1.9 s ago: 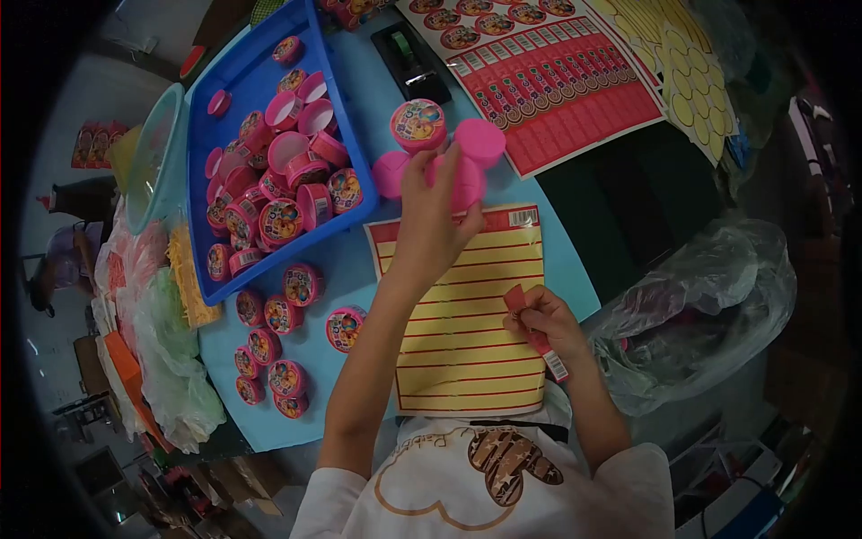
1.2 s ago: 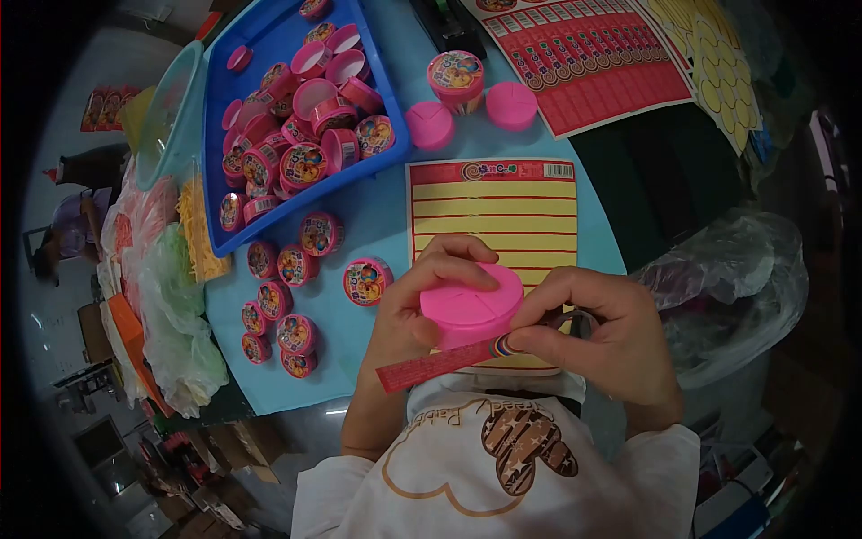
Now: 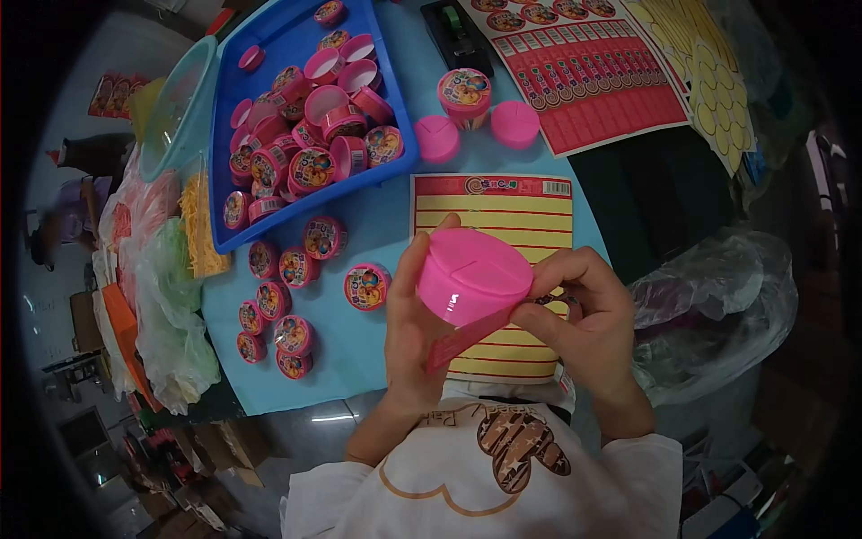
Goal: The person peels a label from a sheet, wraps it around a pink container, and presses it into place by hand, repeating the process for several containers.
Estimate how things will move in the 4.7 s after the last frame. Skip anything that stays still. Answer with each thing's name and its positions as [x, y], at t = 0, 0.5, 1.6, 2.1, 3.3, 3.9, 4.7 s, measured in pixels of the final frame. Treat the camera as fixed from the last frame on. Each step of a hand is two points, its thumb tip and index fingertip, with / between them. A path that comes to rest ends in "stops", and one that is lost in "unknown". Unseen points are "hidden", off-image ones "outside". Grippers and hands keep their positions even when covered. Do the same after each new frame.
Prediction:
pink round container: [473, 278] [461, 286] [411, 278] [397, 288] [384, 301] [439, 275] [398, 264]
red label strip: [506, 315] [484, 334] [426, 316] [405, 333] [394, 342] [441, 292] hidden
left hand: [410, 316]/[401, 228] [393, 303]/[384, 229] [341, 306]/[375, 216] [301, 316]/[371, 219] [292, 348]/[365, 239] [374, 267]/[412, 225] [402, 232]/[387, 216]
right hand: [511, 319]/[533, 291] [494, 332]/[516, 302] [506, 309]/[517, 292] [476, 317]/[486, 297] [463, 299]/[474, 276] [469, 300]/[481, 236] [476, 184]/[479, 177]

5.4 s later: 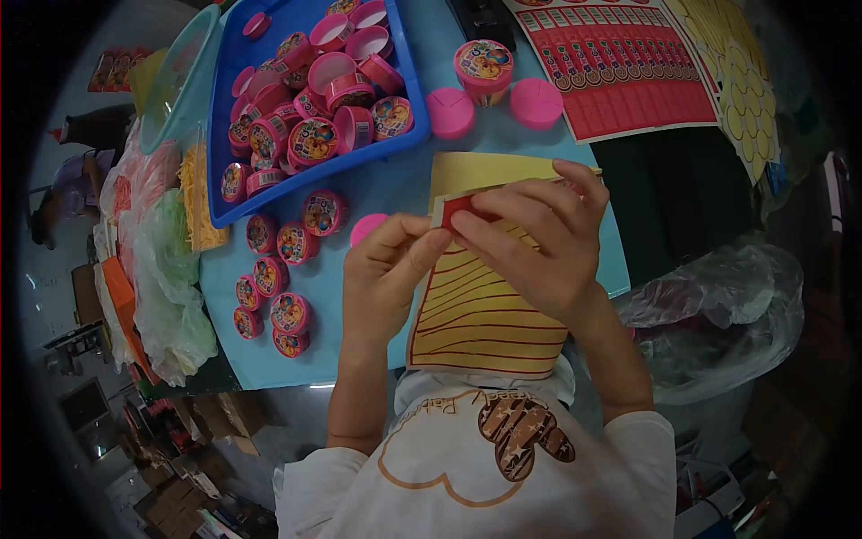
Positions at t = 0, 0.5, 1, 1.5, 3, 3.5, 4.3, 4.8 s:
pink round container: [536, 104] [536, 104] [536, 104] [536, 104] [554, 332] [557, 278] [518, 267] [493, 301]
red label strip: [492, 199] [540, 235] [693, 210] [674, 270] [569, 382] [597, 313] [562, 315] [537, 373]
yellow backing sheet with red stripes: [485, 294] [495, 329] [500, 278] [521, 260] stops
left hand: [442, 241]/[450, 232] [472, 316]/[471, 296] [417, 206]/[411, 204] [648, 283]/[649, 242] [501, 345]/[550, 289] [516, 295]/[508, 238] [537, 288]/[484, 210] [437, 357]/[464, 208]
right hand: [476, 243]/[467, 220] [508, 287]/[503, 280] [774, 234]/[765, 212] [661, 275]/[688, 265] [586, 376]/[610, 369] [589, 316]/[617, 310] [551, 329]/[571, 304] [593, 349]/[612, 321]

